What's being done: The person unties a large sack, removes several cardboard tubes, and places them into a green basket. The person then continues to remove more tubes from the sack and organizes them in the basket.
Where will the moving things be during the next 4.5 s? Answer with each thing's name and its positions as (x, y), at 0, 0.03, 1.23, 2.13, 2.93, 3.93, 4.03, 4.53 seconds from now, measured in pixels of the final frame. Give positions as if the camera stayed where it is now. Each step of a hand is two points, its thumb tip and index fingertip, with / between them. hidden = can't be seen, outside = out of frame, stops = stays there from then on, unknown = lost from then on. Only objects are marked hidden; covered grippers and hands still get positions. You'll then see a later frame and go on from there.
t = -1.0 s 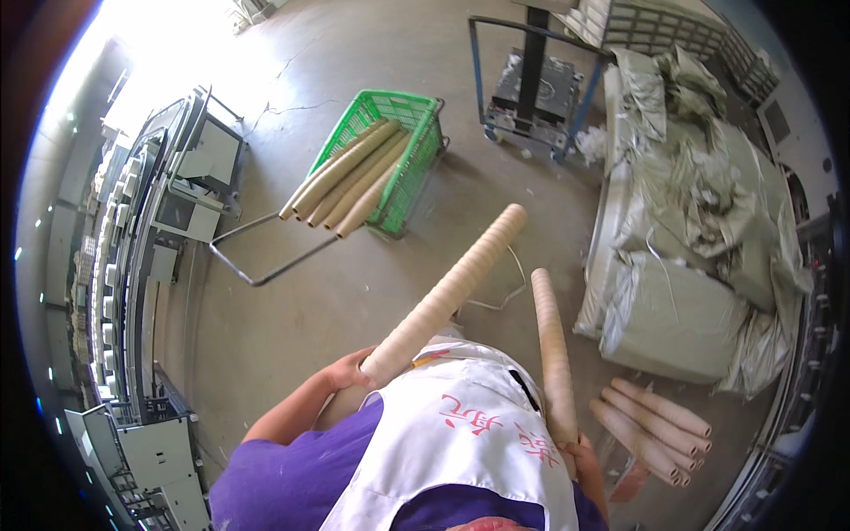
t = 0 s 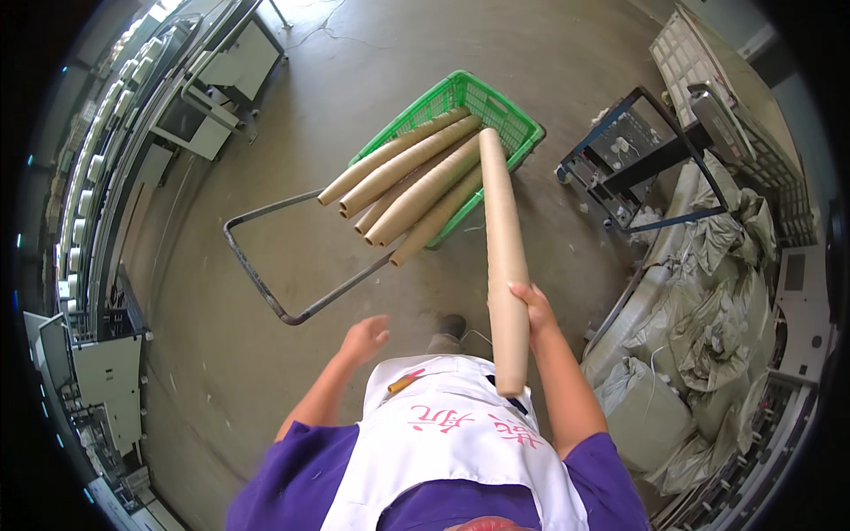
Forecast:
long cardboard tube: (506, 263) (503, 258) (446, 191) stops
long cardboard tube: hidden hidden hidden (601, 528) (586, 476) (577, 450) (577, 447) (566, 454)
long cardboard tube: hidden hidden hidden outside (584, 522) (538, 485) (533, 488) (503, 510)
left hand: (387, 333)/(385, 316) (384, 341)/(381, 326) (490, 300)/(499, 292) (602, 516)/(613, 519) (584, 474)/(578, 466) (579, 449)/(575, 440) (580, 443)/(577, 434) (549, 454)/(553, 436)
right hand: (515, 288)/(507, 283) (507, 277)/(501, 273) (513, 455)/(513, 453) outside (581, 519)/(572, 516) (529, 485)/(521, 475) (520, 489)/(514, 479) (456, 526)/(464, 514)

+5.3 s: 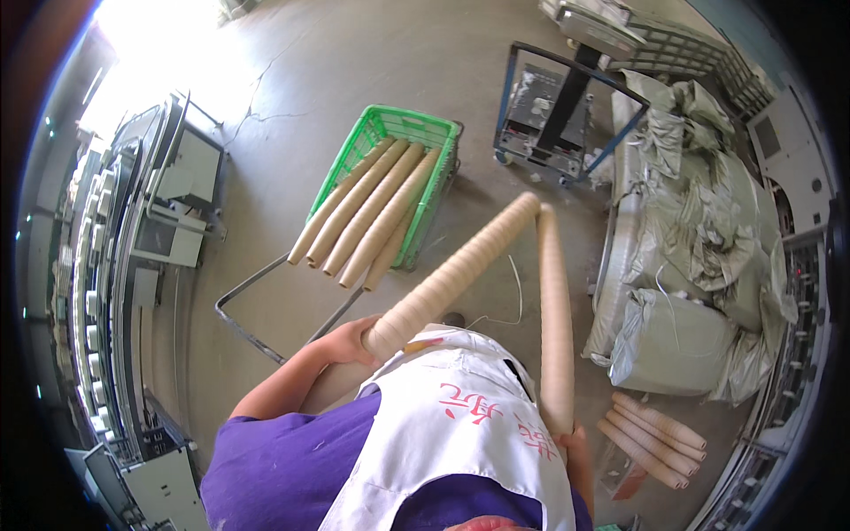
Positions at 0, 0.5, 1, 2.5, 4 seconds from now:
long cardboard tube: (422, 301) (348, 275) (347, 261) (392, 203) (392, 203)
long cardboard tube: (556, 339) (492, 253) (466, 216) (414, 204) (414, 204)
green basket cart: (385, 192) (385, 192) (385, 192) (383, 191) (426, 186)
left hand: (377, 369)/(386, 321) (326, 327)/(325, 292) (327, 273)/(324, 253) (248, 331)/(246, 331) (366, 368)/(369, 364)
right hand: (553, 441)/(556, 416) (520, 290)/(509, 278) (471, 203)/(469, 208) (405, 294)/(404, 287) (454, 369)/(455, 364)

